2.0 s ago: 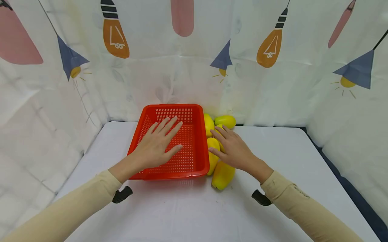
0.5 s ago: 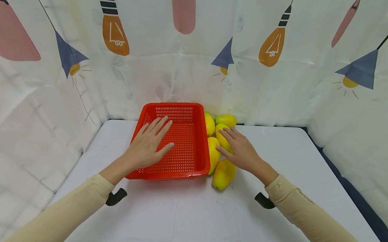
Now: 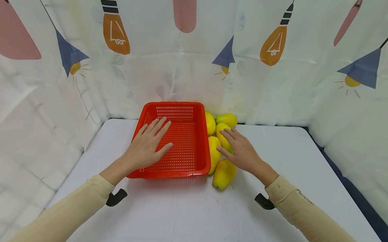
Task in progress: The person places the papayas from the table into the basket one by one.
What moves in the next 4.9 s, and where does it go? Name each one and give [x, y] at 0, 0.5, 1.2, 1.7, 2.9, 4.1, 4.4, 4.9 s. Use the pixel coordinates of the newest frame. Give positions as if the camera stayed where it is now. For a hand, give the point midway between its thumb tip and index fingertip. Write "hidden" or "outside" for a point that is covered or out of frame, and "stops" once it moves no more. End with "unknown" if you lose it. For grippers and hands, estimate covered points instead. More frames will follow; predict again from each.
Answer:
left hand: [165, 134] [161, 135] [156, 136] [153, 138] [143, 134] [127, 130] [127, 132] [126, 134]

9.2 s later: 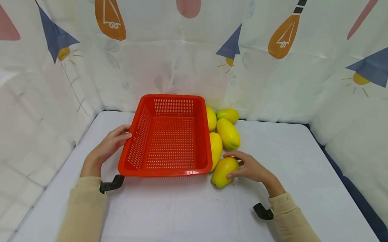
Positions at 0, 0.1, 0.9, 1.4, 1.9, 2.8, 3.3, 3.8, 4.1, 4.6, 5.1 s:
small yellow papaya: [225, 172] [225, 173] [225, 176] [227, 171] [229, 167] [231, 158] [223, 152] [220, 151] [218, 151] [215, 149] [212, 149]
right hand: [221, 168] [221, 168] [220, 172] [222, 168] [225, 164] [228, 155] [227, 149] [224, 148] [222, 148] [218, 147] [215, 146]

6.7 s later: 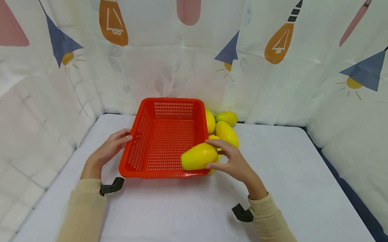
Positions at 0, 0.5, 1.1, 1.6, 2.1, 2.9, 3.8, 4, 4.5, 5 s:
small yellow papaya: [199, 157] [169, 119] stops
right hand: [201, 155] [203, 153] [222, 142] [227, 137] [229, 138] [228, 138] [226, 138] stops

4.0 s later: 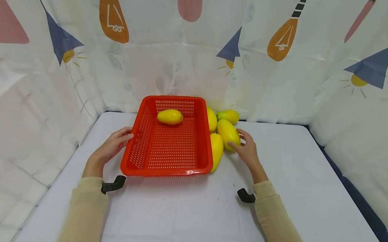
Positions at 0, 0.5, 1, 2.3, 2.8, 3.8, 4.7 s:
large yellow papaya: [229, 134] [228, 134] [229, 135] [230, 134] [231, 132] [231, 129] [228, 126]
right hand: [227, 136] [227, 135] [226, 136] [229, 134] [231, 132] [231, 129] [228, 127]

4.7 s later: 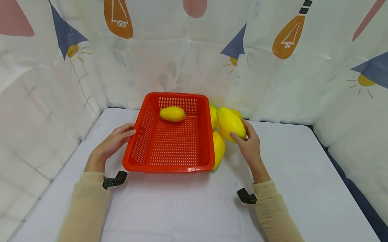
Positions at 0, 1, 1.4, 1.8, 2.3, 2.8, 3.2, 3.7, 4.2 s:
large yellow papaya: [231, 124] [230, 123] [229, 122] [227, 123] [223, 123] [216, 125] [211, 131] [206, 136] [201, 141]
right hand: [231, 125] [231, 123] [230, 123] [228, 124] [225, 125] [219, 128] [213, 132] [208, 137] [204, 141]

